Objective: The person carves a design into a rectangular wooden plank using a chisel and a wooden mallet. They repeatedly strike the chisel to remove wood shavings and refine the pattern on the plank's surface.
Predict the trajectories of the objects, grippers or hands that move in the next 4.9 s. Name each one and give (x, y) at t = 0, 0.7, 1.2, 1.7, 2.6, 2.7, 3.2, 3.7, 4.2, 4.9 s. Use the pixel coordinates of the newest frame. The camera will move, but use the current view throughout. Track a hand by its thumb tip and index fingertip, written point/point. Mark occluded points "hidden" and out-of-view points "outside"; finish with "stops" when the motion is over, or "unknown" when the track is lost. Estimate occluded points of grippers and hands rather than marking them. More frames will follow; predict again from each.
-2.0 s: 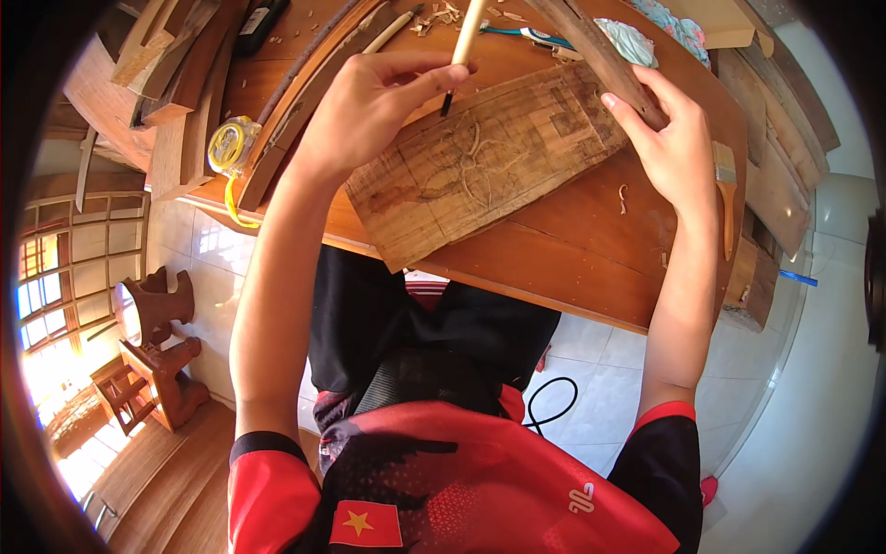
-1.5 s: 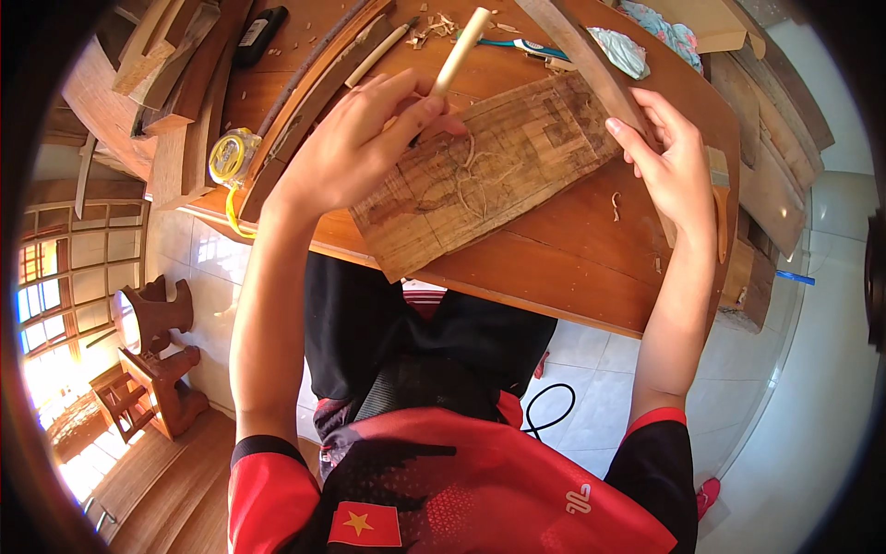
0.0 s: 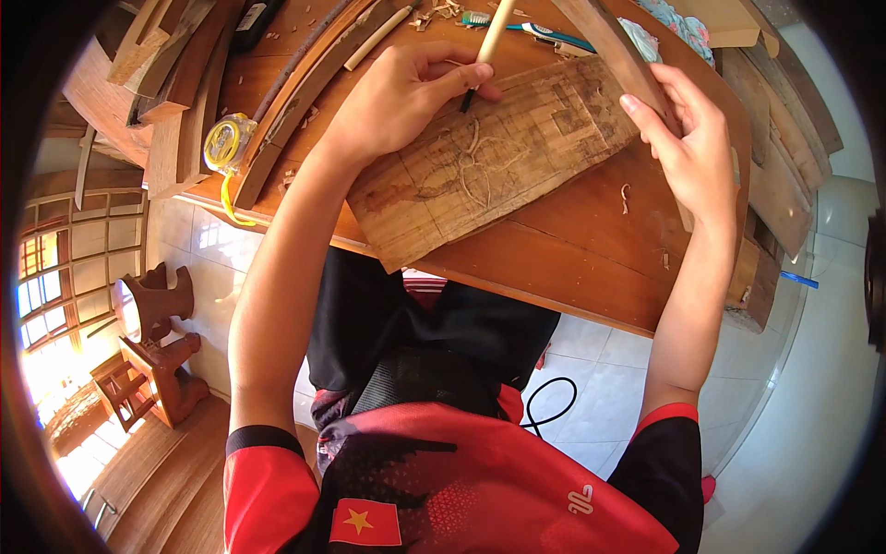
chisel with pale wooden handle: (487, 48) (491, 50) (488, 57) (488, 60) (475, 48) (475, 51) (465, 63) (472, 66) stops
long wooden stick mallet: (626, 64) (621, 34) (621, 46) (622, 52) (621, 62) (619, 63) (618, 68) (623, 63) (621, 54) (642, 68)
left hand: (490, 72)/(486, 71) (490, 78)/(470, 70) (490, 78)/(469, 67) (489, 80)/(469, 69) (474, 65)/(468, 71) (473, 68)/(465, 73) (461, 84)/(451, 81) (469, 86)/(461, 77) (477, 84)/(459, 79) (475, 90)/(454, 77)
right hand: (627, 100)/(634, 77) (591, 36)/(593, 15) (596, 43)/(600, 23) (600, 61)/(603, 35) (606, 77)/(607, 53) (602, 79)/(604, 55) (601, 82)/(600, 53) (603, 79)/(605, 52) (595, 58)/(597, 37) (592, 45)/(584, 23)

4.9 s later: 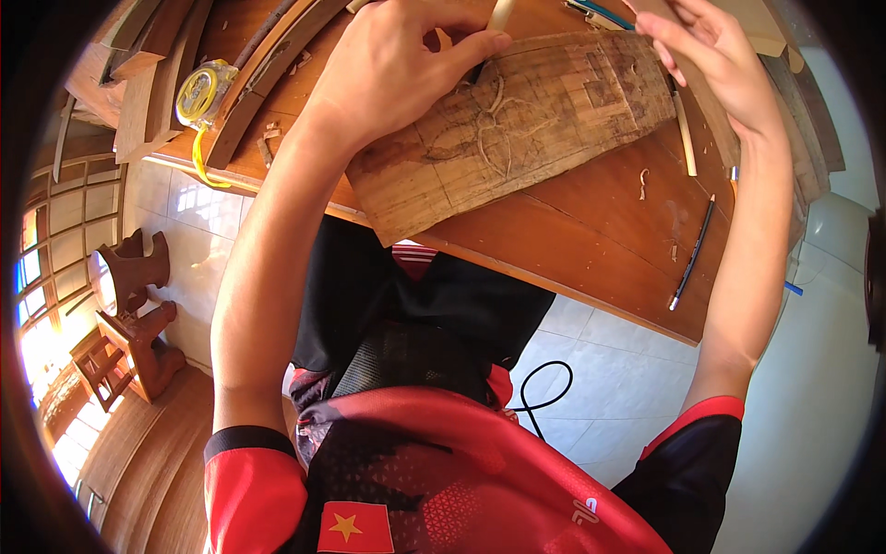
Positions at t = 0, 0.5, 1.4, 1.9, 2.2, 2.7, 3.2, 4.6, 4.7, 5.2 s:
chisel with pale wooden handle: (496, 24) (493, 25) (495, 23) (491, 26) (488, 26) (491, 24) (485, 23) (478, 23) stops
long wooden stick mallet: (685, 55) (703, 62) (710, 73) (712, 74) (712, 79) (717, 78) (719, 78) hidden hidden hidden
left hand: (502, 45)/(474, 29) (502, 44)/(472, 30) (499, 31)/(469, 32) (501, 30)/(466, 35) (492, 29)/(455, 43) (497, 30)/(460, 39) (492, 30)/(456, 40) (488, 40)/(432, 49) (489, 39)/(433, 48) (486, 42)/(441, 45)
right hand: (637, 20)/outside (646, 2)/outside (645, 15)/outside (640, 11)/outside (634, 10)/outside (644, 10)/outside (643, 6)/outside (634, 6)/outside (634, 5)/outside outside

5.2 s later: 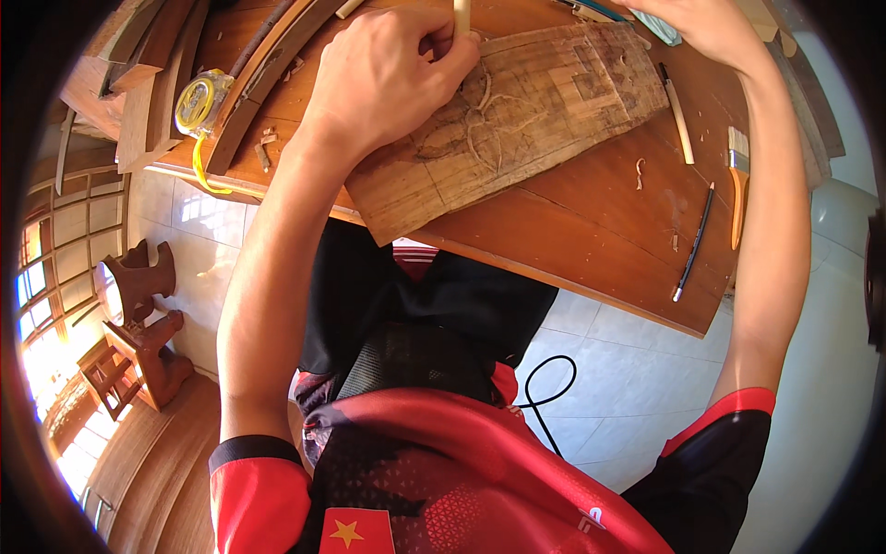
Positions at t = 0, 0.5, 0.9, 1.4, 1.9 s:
chisel with pale wooden handle: (461, 25) (449, 27) (439, 31) (454, 12) outside
long wooden stick mallet: hidden hidden hidden (671, 55) (627, 85)
rectangular carved wooden plank: (501, 126) (501, 126) (501, 126) (514, 121) (484, 110)
left hand: (471, 40)/(427, 46) (462, 42)/(417, 50) (457, 47)/(409, 65) (471, 54)/(435, 69) (452, 20)/(420, 21)
right hand: outside outside outside (634, 86)/(644, 16) (596, 178)/(643, 63)

